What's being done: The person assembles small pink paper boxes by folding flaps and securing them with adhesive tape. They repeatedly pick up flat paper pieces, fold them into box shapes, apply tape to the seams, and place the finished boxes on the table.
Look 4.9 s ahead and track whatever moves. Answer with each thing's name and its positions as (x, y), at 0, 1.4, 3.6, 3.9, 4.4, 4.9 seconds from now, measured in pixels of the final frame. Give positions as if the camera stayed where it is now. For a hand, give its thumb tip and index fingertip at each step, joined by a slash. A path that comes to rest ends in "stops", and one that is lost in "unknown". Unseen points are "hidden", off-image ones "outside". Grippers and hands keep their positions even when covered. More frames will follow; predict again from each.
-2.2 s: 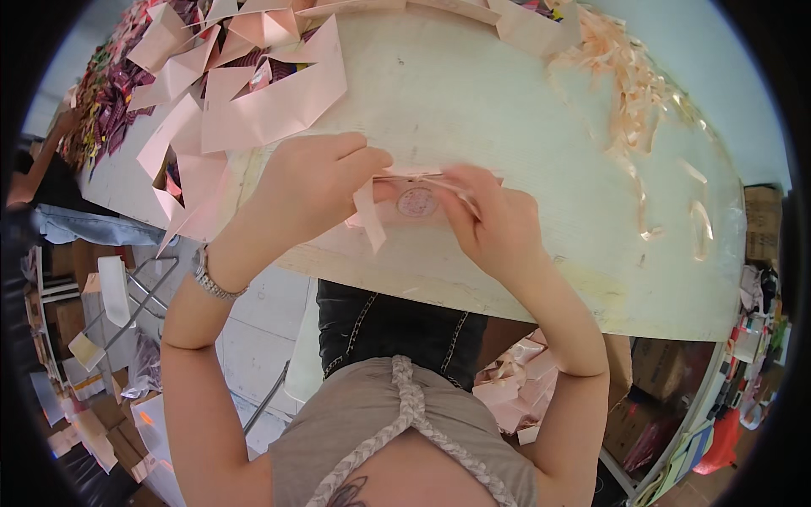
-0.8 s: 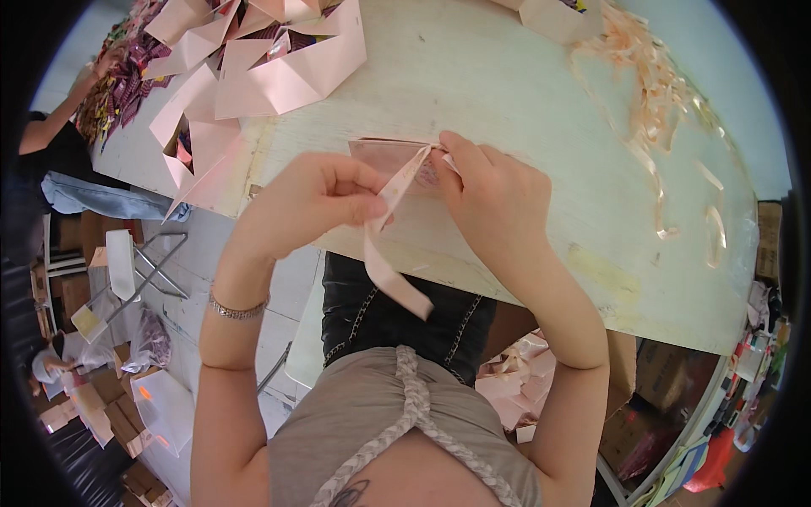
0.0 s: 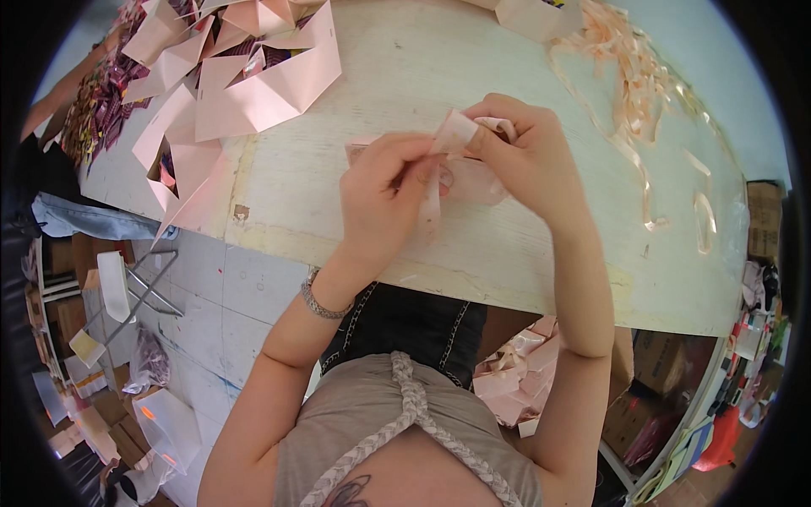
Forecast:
pink paper gift box: (456, 175) (458, 172) (463, 177) (460, 180) (451, 190) (424, 186)
pale peach satin ribbon: (450, 139) (474, 144) (465, 151) (459, 152) (453, 162) (424, 162)
left hand: (432, 157)/(431, 145) (445, 148)/(452, 122) (436, 149)/(422, 157) (432, 157)/(417, 173) (415, 158)/(401, 176) (405, 166)/(381, 139)
right hand: (462, 124)/(451, 122) (463, 150)/(475, 135) (483, 155)/(499, 143) (487, 145)/(491, 143) (510, 155)/(512, 160) (435, 181)/(450, 148)

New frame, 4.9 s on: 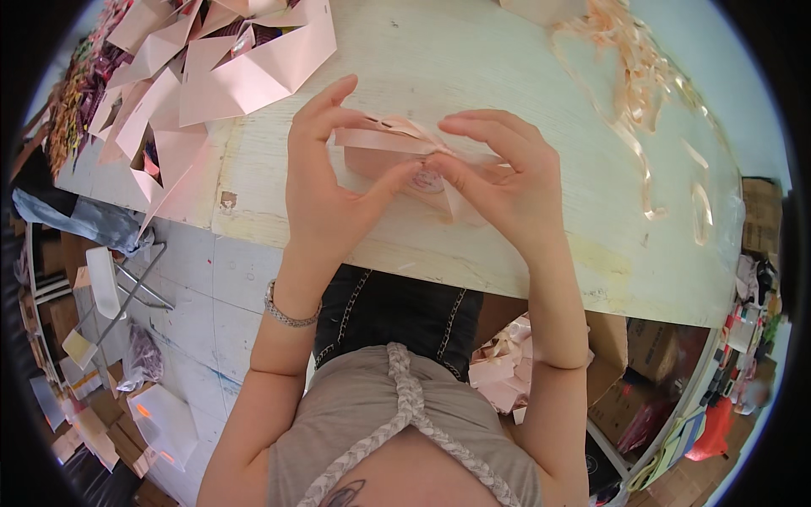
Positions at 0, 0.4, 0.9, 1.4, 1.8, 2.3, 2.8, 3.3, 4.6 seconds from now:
pink paper gift box: (424, 169) (429, 174) (436, 177) (475, 212) hidden hidden hidden hidden hidden
pale peach satin ribbon: (424, 143) (422, 142) (445, 151) (492, 201) hidden hidden hidden hidden hidden
pink paper gift box: (257, 63) (257, 63) (257, 63) (257, 63) (292, 56) (390, 110) (423, 134) (410, 134) (418, 120)
pale peach satin ribbon: hidden hidden hidden hidden hidden hidden (606, 82) (613, 166) (505, 133)
left hand: (404, 147)/(378, 118) (403, 178)/(392, 165) (409, 152)/(408, 139) (351, 150)/(316, 85) (226, 74)/(189, 54) (365, 131)/(375, 70) (394, 139)/(414, 92) (380, 147)/(394, 97) (394, 150)/(387, 122)
right hand: (435, 163)/(451, 129) (440, 154)/(444, 138) (466, 163)/(471, 149) (529, 225)/(524, 201) (473, 119)/(459, 95) (395, 116)/(383, 103) (563, 71)/(567, 64) (529, 134)/(541, 124) (424, 135)/(424, 145)

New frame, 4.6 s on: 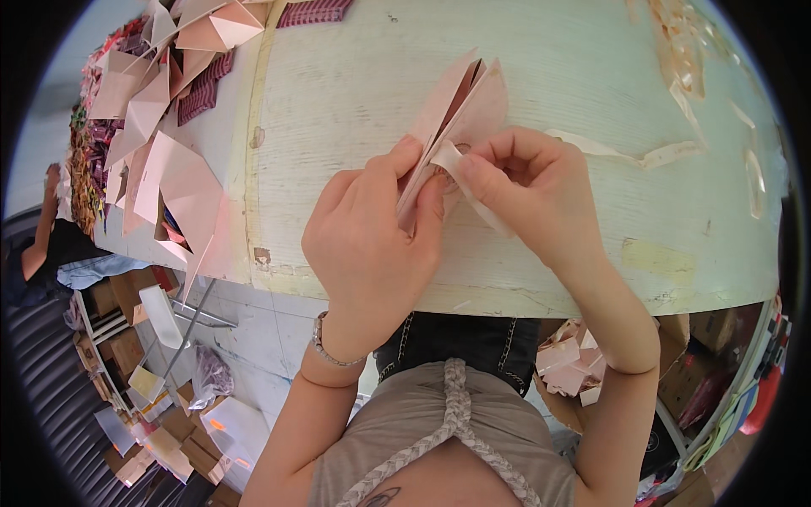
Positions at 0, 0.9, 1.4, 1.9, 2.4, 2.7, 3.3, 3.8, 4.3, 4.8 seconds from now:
pink paper gift box: (450, 133) (449, 134) (457, 130) (456, 132) (460, 132) (458, 134) (459, 139) (461, 142) (457, 174) (438, 202)
pale peach satin ribbon: (558, 146) (544, 150) (554, 150) (555, 152) (564, 155) (567, 150) (543, 141) (547, 144) (459, 166) (433, 204)
left hand: (429, 182)/(413, 154) (432, 179)/(410, 146) (431, 185)/(418, 146) (435, 183)/(420, 150) (436, 185)/(424, 146) (432, 200)/(432, 151) (436, 215)/(435, 156) (427, 203)/(429, 161) (389, 158)/(396, 155) (62, 153)/(97, 72)
right hand: (461, 164)/(463, 171) (448, 158)/(448, 167) (455, 154)/(452, 165) (454, 154)/(449, 165) (452, 153)/(452, 163) (459, 158)/(461, 162) (484, 179)/(481, 173) (474, 178)/(467, 175) (497, 195)/(493, 162) (600, 137)/(569, 59)

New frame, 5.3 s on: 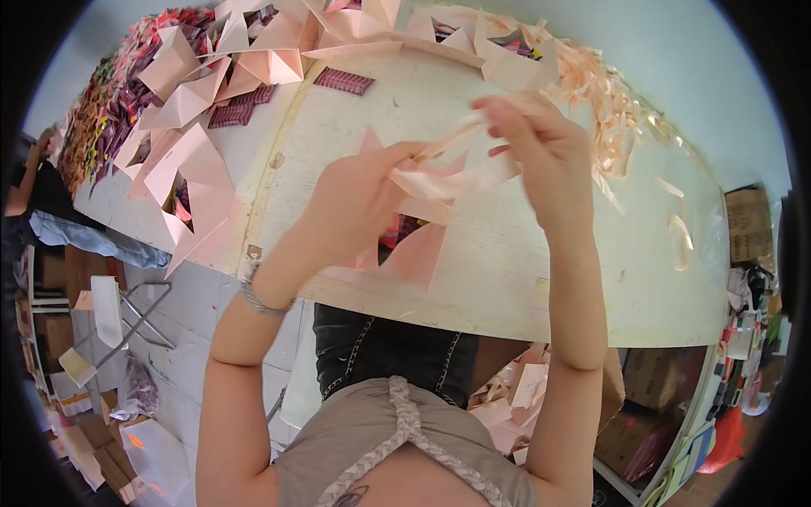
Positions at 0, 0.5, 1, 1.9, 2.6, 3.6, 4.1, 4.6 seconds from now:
pink paper gift box: (405, 228) (411, 237) (381, 215) (380, 223) (372, 218) (462, 241) (442, 220) (459, 216)
pale peach satin ribbon: (437, 171) (423, 183) (383, 200) (384, 244) (392, 224) (445, 182) (460, 199) (468, 195)
left hand: (417, 173)/(422, 158) (400, 211)/(417, 197) (278, 142)/(313, 137) (381, 328)/(396, 314) (381, 243)/(393, 237) (438, 216)/(427, 162) (444, 201)/(439, 148) (457, 203)/(459, 152)
right hand: (484, 123)/(468, 112) (429, 177)/(399, 160) (515, 165)/(506, 159) (401, 216)/(405, 203) (401, 207)/(394, 193) (394, 44)/(387, 58) (453, 237)/(466, 221) (488, 148)/(467, 162)

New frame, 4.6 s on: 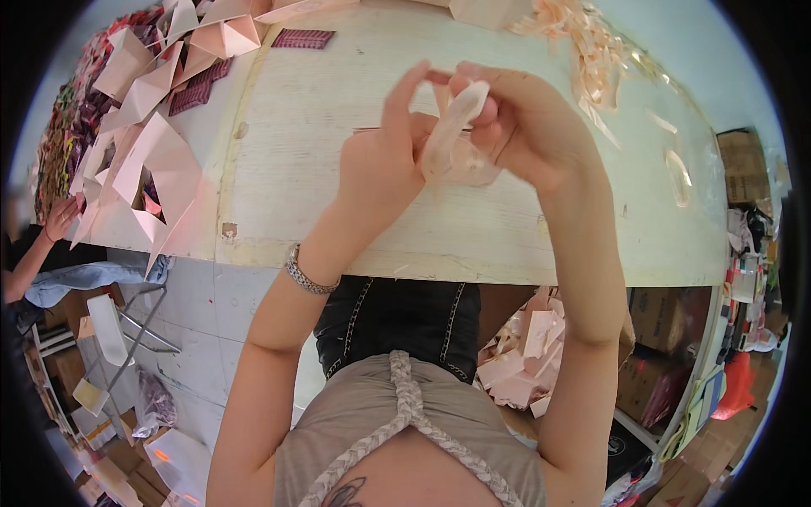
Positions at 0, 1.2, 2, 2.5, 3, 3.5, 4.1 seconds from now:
pink paper gift box: (444, 155) (418, 154) (420, 155) (418, 160) (577, 353) hidden hidden
pale peach satin ribbon: (450, 131) (431, 139) (431, 136) (419, 134) (603, 369) hidden hidden
pink paper gift box: (157, 184) (157, 184) (157, 184) (157, 184) (157, 184) (178, 186) (381, 162)
left hand: (438, 139)/(433, 83) (406, 133)/(403, 95) (399, 138)/(396, 129) (362, 149)/(350, 152) (122, 180)/(105, 166) (157, 157)/(151, 147) (338, 206)/(354, 150)
right hand: (465, 70)/(443, 88) (429, 129)/(435, 121) (447, 128)/(448, 111) (473, 124)/(479, 122) (607, 269)/(573, 208) (244, 185)/(229, 182) (411, 142)/(410, 117)

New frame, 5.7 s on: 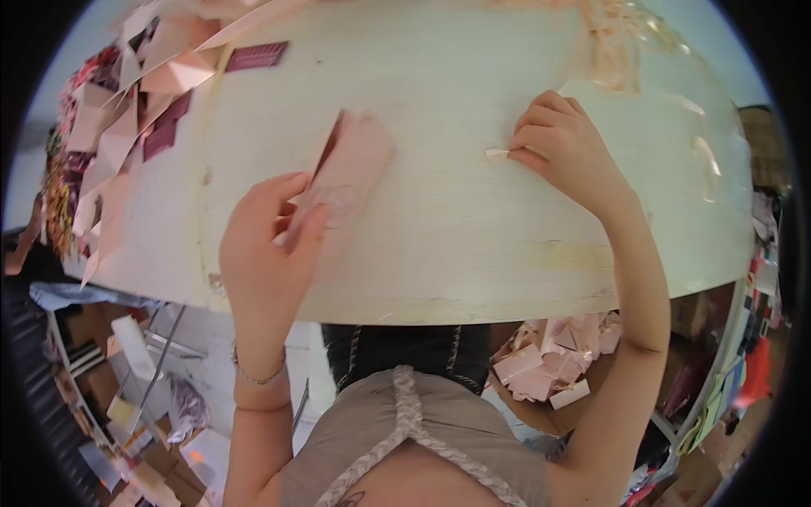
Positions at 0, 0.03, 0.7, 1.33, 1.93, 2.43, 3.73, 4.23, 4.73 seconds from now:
pink paper gift box: (345, 177) (345, 185) (335, 190) (332, 193) (332, 214) (267, 259) (275, 257) (316, 218) (335, 189)
pale peach satin ribbon: (558, 99) (545, 103) (404, 221) (394, 226) (412, 225) (285, 236) (285, 197) (309, 222) (330, 210)
left hand: (318, 214)/(302, 184) (320, 219)/(304, 188) (332, 233)/(311, 205) (325, 236)/(314, 207) (325, 206)/(332, 207) (61, 260)/(69, 227) (209, 222)/(235, 211) (272, 217)/(262, 198) (322, 219)/(283, 224)
right hand: (525, 147)/(508, 137) (512, 156)/(497, 145) (352, 229)/(365, 241) (331, 220)/(348, 236) (340, 219)/(360, 228) (527, 163)/(510, 128) (369, 125)/(350, 115) (389, 214)/(388, 200) (336, 208)/(364, 213)

